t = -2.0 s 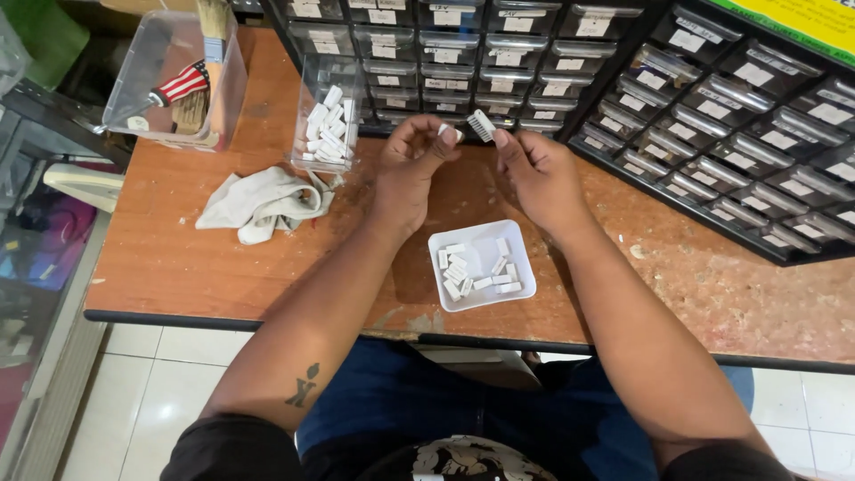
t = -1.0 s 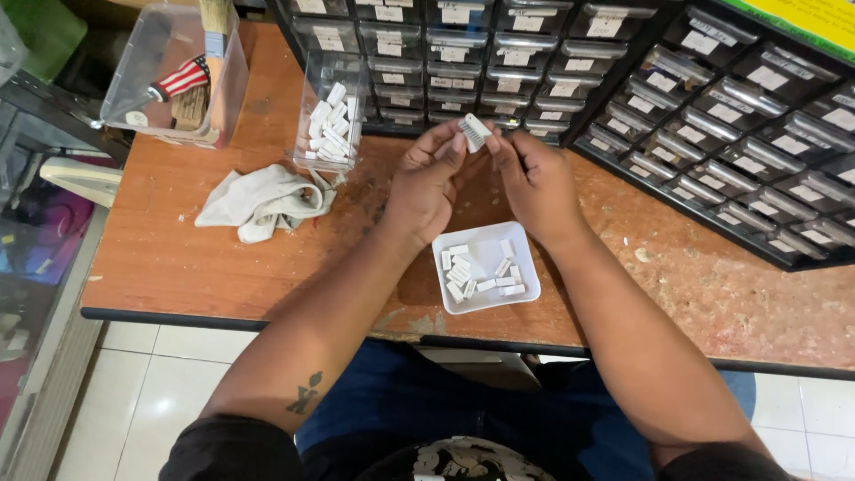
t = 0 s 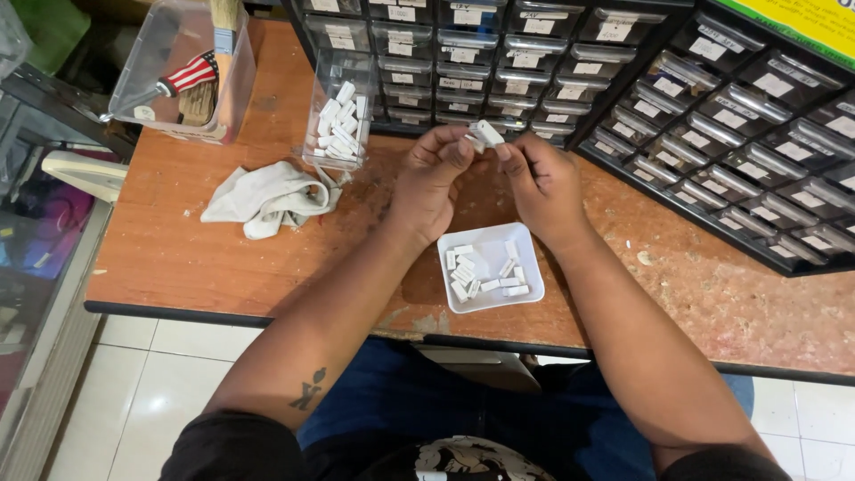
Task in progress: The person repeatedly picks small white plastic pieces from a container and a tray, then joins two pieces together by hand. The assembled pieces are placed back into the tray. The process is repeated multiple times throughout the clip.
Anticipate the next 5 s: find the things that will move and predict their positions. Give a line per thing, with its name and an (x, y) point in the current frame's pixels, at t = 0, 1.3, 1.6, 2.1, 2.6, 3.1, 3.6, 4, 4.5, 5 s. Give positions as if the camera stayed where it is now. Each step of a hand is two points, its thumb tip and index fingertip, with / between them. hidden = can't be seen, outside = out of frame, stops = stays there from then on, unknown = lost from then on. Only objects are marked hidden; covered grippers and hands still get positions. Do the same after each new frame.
small white cleaning brush: (492, 136) (535, 140) (438, 107) (485, 194) (466, 251) (496, 247) (522, 167) (534, 152) (520, 165) (519, 164)
white rectangular piece: (474, 142) (498, 145) (422, 122) (359, 83) stops
white rectangular piece: hidden hidden hidden hidden hidden (475, 258) (500, 171) (486, 151) (489, 168) (494, 161)
left hand: (463, 139)/(466, 129) (476, 128)/(480, 127) (477, 159)/(475, 153) (490, 175)/(490, 162) (487, 175)/(492, 168) (492, 169)/(496, 161) (497, 186)/(494, 173) (490, 163)/(487, 141) (491, 183)/(493, 158) (495, 179)/(496, 153)
right hand: (502, 141)/(499, 167) (491, 157)/(502, 146) (421, 130)/(424, 105) (472, 220)/(465, 205) (477, 267)/(471, 244) (492, 266)/(489, 245) (502, 181)/(503, 148) (521, 166)/(528, 160) (515, 160)/(527, 171) (507, 167)/(524, 171)

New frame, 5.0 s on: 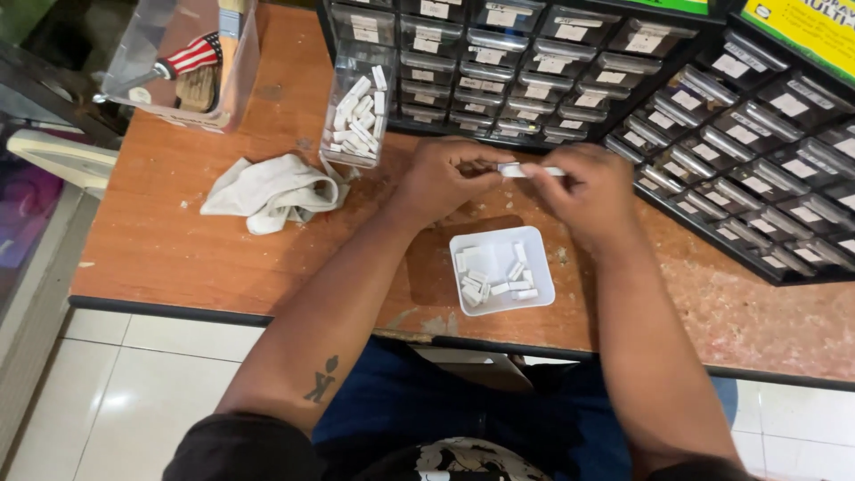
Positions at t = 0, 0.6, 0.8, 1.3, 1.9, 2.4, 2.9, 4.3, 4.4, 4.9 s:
small white cleaning brush: (533, 170) (534, 170) (559, 169) (558, 186) (542, 177) (522, 190) (518, 189) (528, 173) (527, 175) (517, 187)
white rectangular piece: (508, 166) (508, 168) (510, 165) (516, 182) (510, 177) (513, 178) (518, 180) (510, 172) stops
right hand: (521, 172)/(537, 177) (525, 174)/(536, 178) (521, 179)/(530, 172) (505, 195)/(522, 181) (537, 172)/(544, 190) (521, 185)/(538, 198) (521, 185)/(539, 197) (532, 161)/(541, 182) (532, 161)/(546, 181) (519, 177)/(537, 188)

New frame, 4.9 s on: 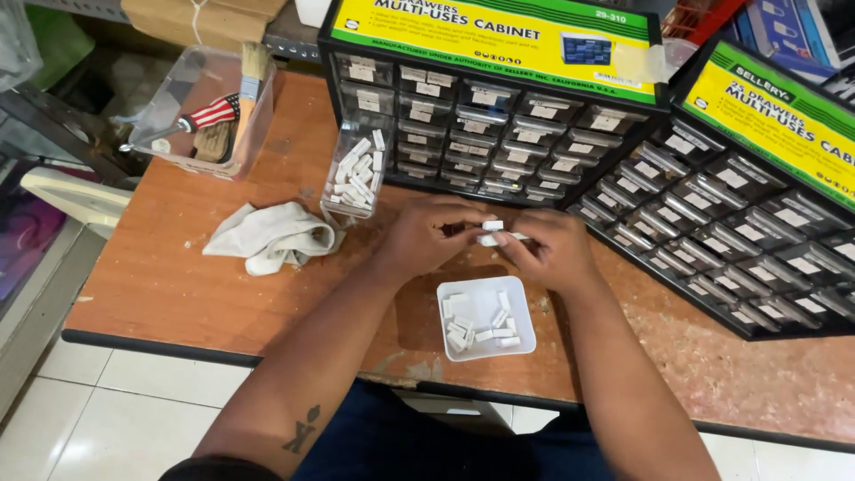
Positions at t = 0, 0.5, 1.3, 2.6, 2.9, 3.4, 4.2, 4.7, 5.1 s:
small white cleaning brush: (501, 239) (519, 221) (502, 222) (501, 221) (499, 220) (498, 224) (499, 221) (501, 203) (500, 216)
white rectangular piece: (493, 224) (490, 220) (358, 169) hidden hidden hidden hidden hidden hidden
left hand: (487, 229)/(492, 212) (488, 226)/(493, 212) (357, 178)/(349, 163) (445, 293)/(451, 286) (448, 305)/(445, 304) (468, 311)/(464, 319) (465, 291)/(490, 292) (481, 223)/(480, 199) (476, 225)/(475, 203)
right hand: (503, 230)/(519, 241) (514, 216)/(529, 236) (498, 214)/(524, 236) (496, 217)/(520, 237) (494, 217)/(519, 239) (492, 221)/(515, 239) (494, 217)/(515, 237) (502, 204)/(506, 229) (497, 215)/(509, 234)

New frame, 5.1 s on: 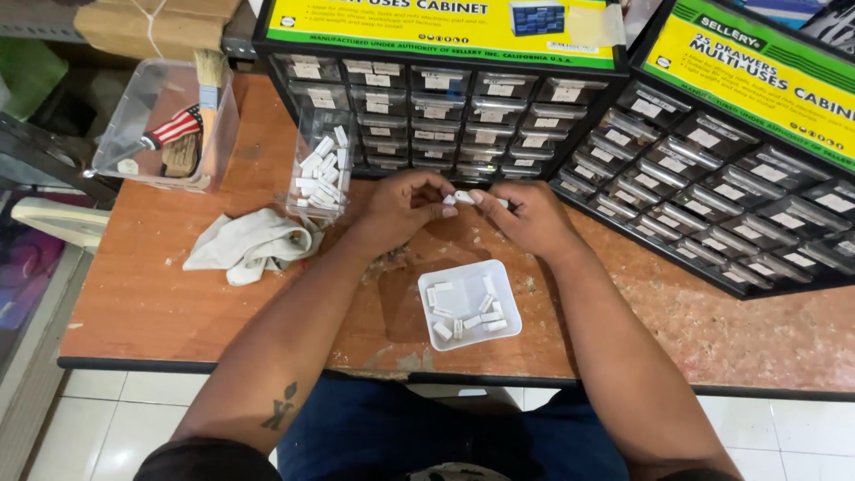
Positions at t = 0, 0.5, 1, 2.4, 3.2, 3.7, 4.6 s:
small white cleaning brush: (478, 199) (478, 201) (480, 203) (479, 197) (477, 199) (476, 186) (481, 179)
white rectangular piece: (450, 199) (451, 202) (452, 204) (455, 198) (460, 197) (466, 186) (464, 178)
left hand: (456, 211)/(453, 188) (455, 214)/(454, 197) (459, 213)/(456, 196) (461, 206)/(457, 183) (467, 207)/(462, 189) (477, 197)/(473, 177) (471, 186)/(466, 165)
right hand: (475, 198)/(490, 217) (475, 200)/(491, 220) (476, 201)/(487, 218) (475, 189)/(483, 206) (475, 198)/(486, 218) (481, 186)/(493, 211) (491, 185)/(482, 190)

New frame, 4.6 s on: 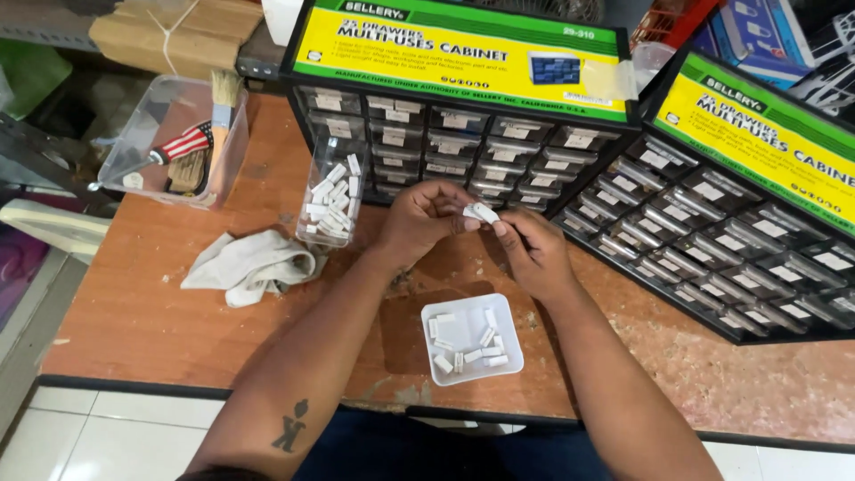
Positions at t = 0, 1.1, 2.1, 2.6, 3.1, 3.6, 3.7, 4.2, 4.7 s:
small white cleaning brush: (489, 215) (495, 228) (498, 224) (487, 225) (498, 220) (484, 228) (494, 229) (480, 231) (497, 230)
left hand: (478, 221)/(474, 199) (483, 234)/(475, 217) (475, 225)/(473, 214) (475, 223)/(475, 206) (481, 225)/(477, 195) (478, 229)/(483, 203) (475, 225)/(481, 200) (480, 230)/(485, 214) (481, 228)/(488, 211)
right hand: (498, 222)/(489, 225) (495, 231)/(504, 227) (499, 229)/(505, 227) (490, 224)/(496, 229) (496, 219)/(503, 224) (485, 228)/(492, 233) (490, 229)/(497, 233) (481, 228)/(487, 233) (487, 231)/(498, 236)

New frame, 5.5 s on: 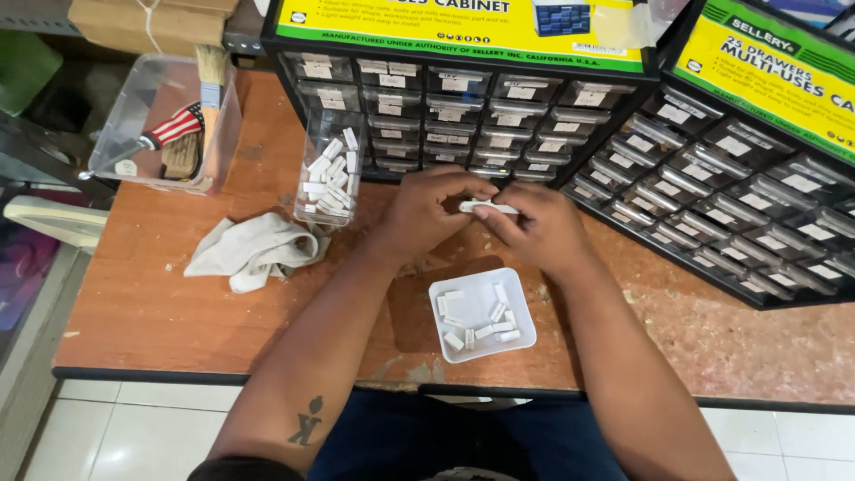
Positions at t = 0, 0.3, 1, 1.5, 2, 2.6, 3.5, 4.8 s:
small white cleaning brush: (489, 207) (509, 182) (492, 176) (489, 181) (485, 177) (477, 179) (483, 179) (491, 187)
white rectangular piece: (473, 203) (482, 185) (483, 178) (477, 184) (474, 178) stops
left hand: (486, 204)/(493, 186) (493, 194)/(486, 156) (491, 195)/(486, 168) (487, 200)/(479, 152) (485, 184)/(484, 153) (491, 201)/(489, 175) (491, 199)/(484, 159) (482, 190)/(471, 154)
right hand: (481, 209)/(497, 210) (523, 182)/(523, 201) (506, 182)/(500, 204) (500, 187)/(501, 203) (494, 181)/(493, 204) (494, 187)/(493, 203) (497, 184)/(501, 207) (506, 188)/(501, 213)

